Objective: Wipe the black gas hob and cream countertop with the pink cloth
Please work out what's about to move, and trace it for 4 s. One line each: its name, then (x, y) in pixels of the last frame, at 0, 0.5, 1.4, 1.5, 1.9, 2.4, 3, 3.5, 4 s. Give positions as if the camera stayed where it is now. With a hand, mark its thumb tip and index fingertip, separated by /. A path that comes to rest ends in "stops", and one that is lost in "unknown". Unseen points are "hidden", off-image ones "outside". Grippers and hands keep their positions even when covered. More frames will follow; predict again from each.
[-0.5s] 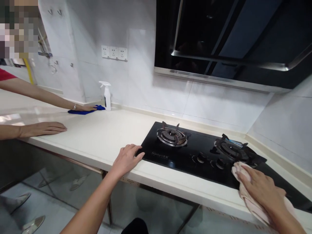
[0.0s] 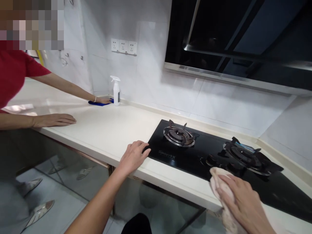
pink cloth: (225, 196) (181, 172) (160, 164) (164, 167) (177, 175) (146, 162) (129, 148) (130, 148) (134, 140)
left hand: (149, 149)/(150, 147) (145, 145)/(147, 140) (143, 143)/(148, 143) (148, 148)/(153, 145) (184, 176)/(180, 159) (153, 160)/(150, 147) (137, 147)/(134, 141) (138, 149)/(139, 143) (144, 142)/(139, 133)
right hand: (221, 188)/(219, 177) (165, 154)/(164, 146) (140, 165)/(141, 145) (145, 169)/(143, 151) (200, 167)/(194, 164) (199, 177)/(196, 168) (198, 175)/(195, 167) stops

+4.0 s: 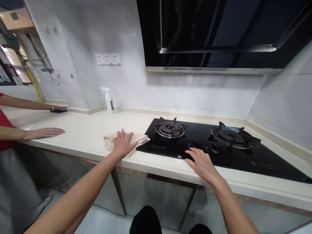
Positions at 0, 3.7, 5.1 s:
pink cloth: (129, 141) (118, 153) (154, 120)
left hand: (138, 141)/(133, 134) (118, 154)/(120, 147) (156, 117)/(155, 117)

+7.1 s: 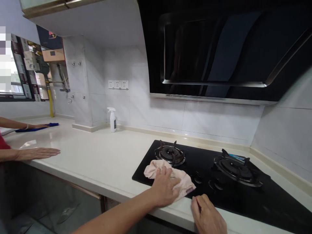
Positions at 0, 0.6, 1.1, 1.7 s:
pink cloth: (173, 178) (177, 185) (174, 183) (178, 193)
left hand: (179, 190)/(180, 181) (143, 169)/(146, 164) (129, 168)/(130, 162) (128, 168)/(129, 162)
right hand: (194, 199)/(195, 205) (193, 182)/(192, 189) (163, 183)/(163, 173) (171, 191)/(171, 186)

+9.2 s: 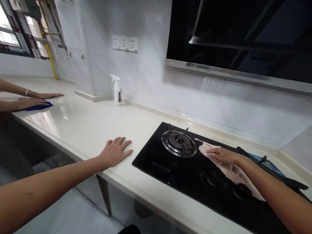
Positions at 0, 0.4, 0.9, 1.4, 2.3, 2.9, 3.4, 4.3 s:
pink cloth: (229, 168) (221, 169) (203, 167) (170, 173) (128, 162) (223, 213) outside outside
left hand: (131, 150)/(131, 142) (132, 149)/(131, 142) (131, 148)/(131, 140) (130, 149)/(131, 142) (125, 147)/(130, 141) (127, 146)/(130, 139) unknown
right hand: (206, 153)/(207, 157) (187, 169)/(193, 173) (178, 177)/(179, 184) (171, 171)/(176, 169) (130, 164)/(134, 155) (236, 220)/(236, 213) outside outside

